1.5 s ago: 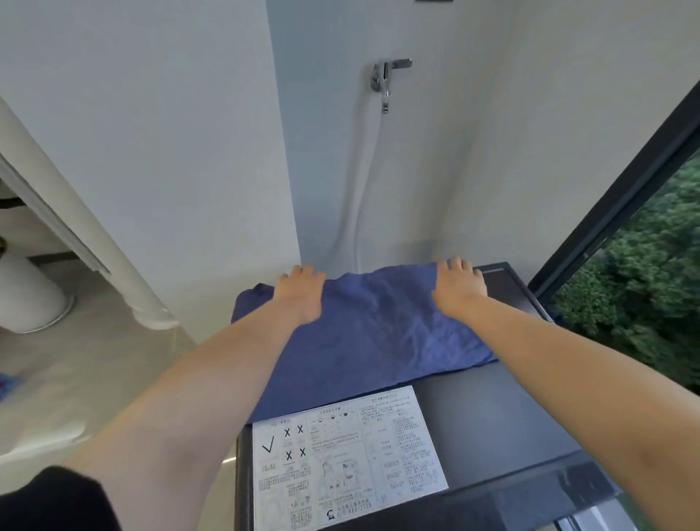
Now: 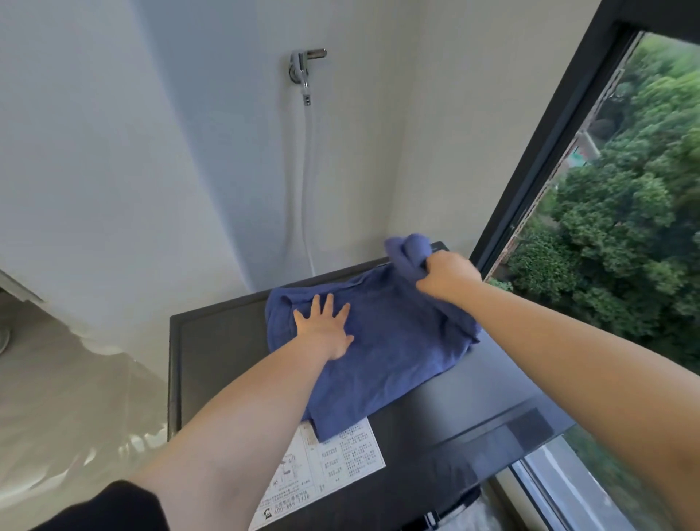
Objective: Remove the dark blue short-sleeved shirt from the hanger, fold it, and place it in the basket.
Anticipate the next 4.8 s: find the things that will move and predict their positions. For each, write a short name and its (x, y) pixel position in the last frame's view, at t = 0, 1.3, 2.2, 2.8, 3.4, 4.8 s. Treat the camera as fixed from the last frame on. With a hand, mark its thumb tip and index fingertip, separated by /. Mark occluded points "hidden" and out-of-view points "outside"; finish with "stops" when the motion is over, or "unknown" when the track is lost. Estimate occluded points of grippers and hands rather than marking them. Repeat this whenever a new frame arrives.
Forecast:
dark blue short-sleeved shirt: (377, 334) (380, 334) (377, 344) (380, 352) (390, 363) (433, 406)
left hand: (351, 333)/(344, 300) (329, 345)/(344, 330) (312, 308)/(304, 302) (327, 332)/(325, 340) (374, 324)/(368, 297) (396, 388)/(389, 377)
right hand: (421, 279)/(430, 283) (399, 287)/(410, 286) (426, 323)/(418, 304) (447, 329)/(452, 334) (417, 317)/(419, 329) (469, 392)/(475, 400)

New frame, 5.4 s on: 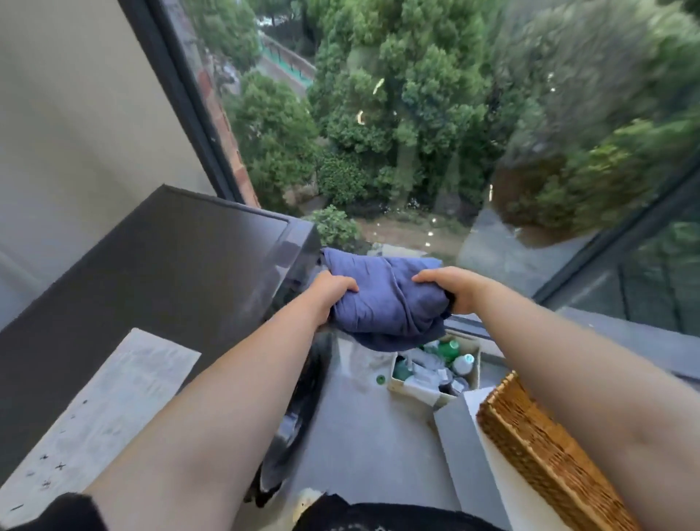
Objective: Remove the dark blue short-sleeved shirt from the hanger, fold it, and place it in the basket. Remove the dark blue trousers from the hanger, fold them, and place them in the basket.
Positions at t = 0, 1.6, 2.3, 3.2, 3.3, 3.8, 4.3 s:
dark blue short-sleeved shirt: (386, 299) (662, 476) (640, 485) (659, 486) (682, 494) outside outside
left hand: (357, 288)/(354, 281) (626, 453)/(608, 433) (618, 464)/(608, 453) (634, 467)/(645, 452) (658, 462)/(661, 446) outside unknown
right hand: (408, 280)/(409, 279) (682, 530)/outside (648, 510)/(671, 520) (643, 498)/(673, 491) (670, 497)/(691, 495) outside unknown

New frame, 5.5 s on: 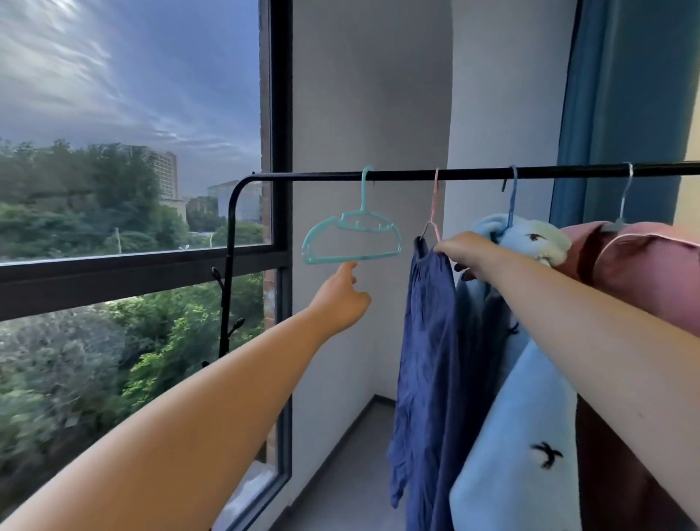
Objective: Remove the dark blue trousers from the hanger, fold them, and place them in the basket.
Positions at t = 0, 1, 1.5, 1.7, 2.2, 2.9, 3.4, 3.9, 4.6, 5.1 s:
dark blue trousers: (432, 378) (423, 413) (427, 412) (426, 413) (424, 408) (410, 417) (421, 430) (404, 483) outside outside
pink hanger: (432, 224) (434, 239) (437, 243) (436, 245) (435, 241) (429, 241) (418, 236) (436, 273) hidden hidden
left hand: (364, 293)/(353, 257) (373, 319)/(363, 273) (348, 338)/(348, 320) (356, 337)/(359, 320) (355, 337)/(360, 323) (327, 351)/(332, 339) (352, 333)/(359, 322) (355, 350)/(366, 344) outside unknown
right hand: (437, 254)/(439, 258) (405, 306)/(433, 294) (414, 325)/(440, 300) (427, 337)/(455, 325) (424, 311)/(443, 310) (422, 297)/(433, 322) (444, 332)/(417, 315) (413, 350)/(430, 352) (241, 478)/(244, 492) unknown

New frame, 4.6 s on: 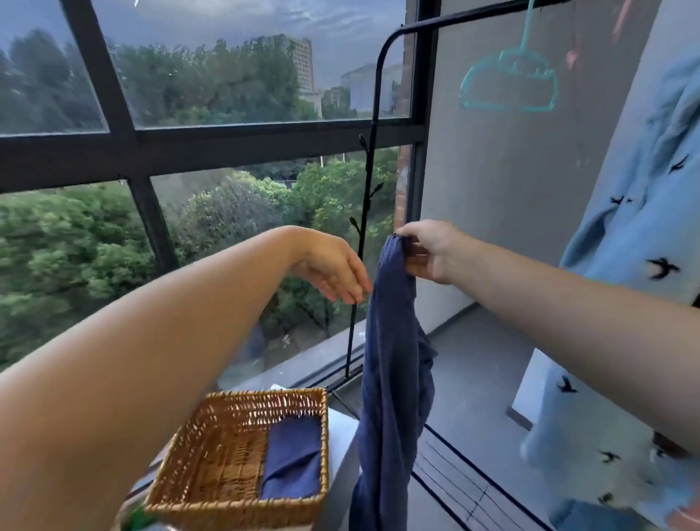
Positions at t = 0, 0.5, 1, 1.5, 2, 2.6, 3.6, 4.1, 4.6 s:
dark blue trousers: (394, 378) outside outside outside outside hidden hidden hidden outside
left hand: (354, 294)/(367, 293) (154, 462)/(177, 443) outside outside outside unknown
right hand: (396, 238)/(400, 240) (240, 365)/(237, 377) outside outside outside unknown

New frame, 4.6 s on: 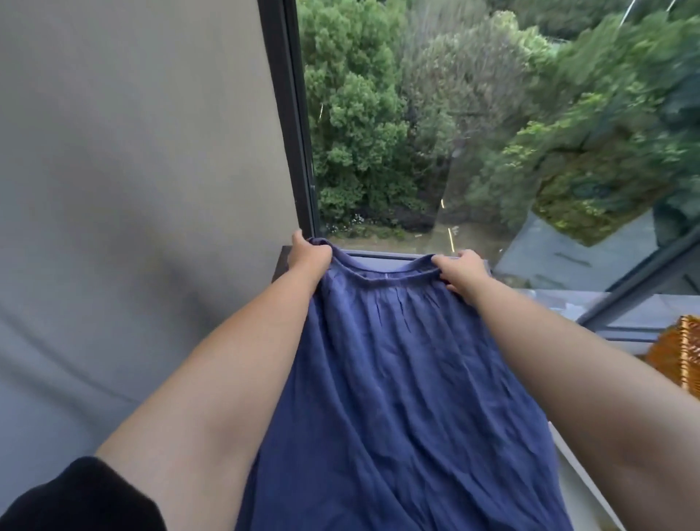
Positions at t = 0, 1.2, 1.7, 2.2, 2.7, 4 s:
dark blue trousers: (399, 394) (423, 391) (435, 409) (418, 404) (438, 393) (460, 410)
left hand: (326, 253)/(308, 236) (392, 333)/(380, 308) (492, 397)/(464, 373) (501, 402)/(458, 371) (520, 392)/(505, 392) (547, 498)/(520, 490)
right hand: (433, 261)/(448, 264) (454, 325)/(463, 300) (560, 372)/(541, 338) (531, 355)/(488, 352) (511, 343)/(475, 351) (510, 325)/(481, 343)

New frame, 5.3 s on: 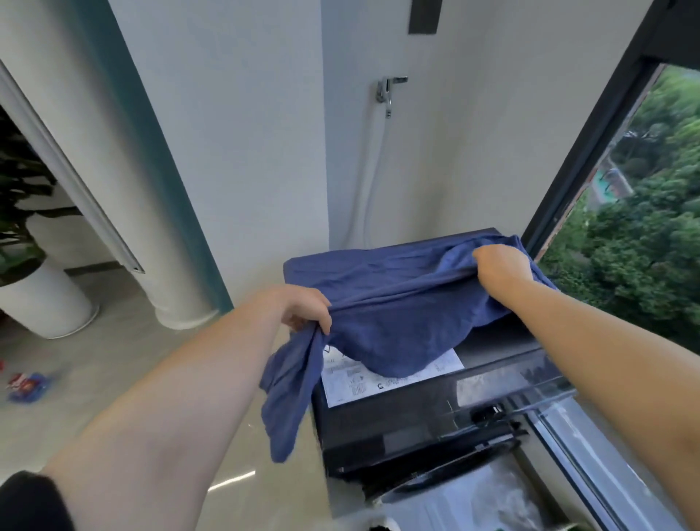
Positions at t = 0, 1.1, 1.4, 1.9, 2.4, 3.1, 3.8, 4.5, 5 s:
dark blue trousers: (394, 307) (407, 273) (396, 274) (409, 289) (408, 285) (409, 289) (422, 292) (411, 293) (412, 295)
left hand: (325, 333)/(326, 323) (293, 269)/(295, 261) (284, 259)/(290, 256) (376, 264)/(388, 262) (449, 264)/(455, 255) (474, 283)/(457, 263) (457, 283)/(443, 262) (469, 256)/(443, 256) (470, 277)/(462, 264)
right hand: (492, 266)/(486, 266) (351, 273)/(364, 273) (358, 298)/(360, 303) (448, 271)/(450, 257) (516, 233)/(510, 231) (543, 263)/(550, 268) (536, 230)/(548, 234) (501, 269)/(519, 273) (498, 269)/(511, 278)

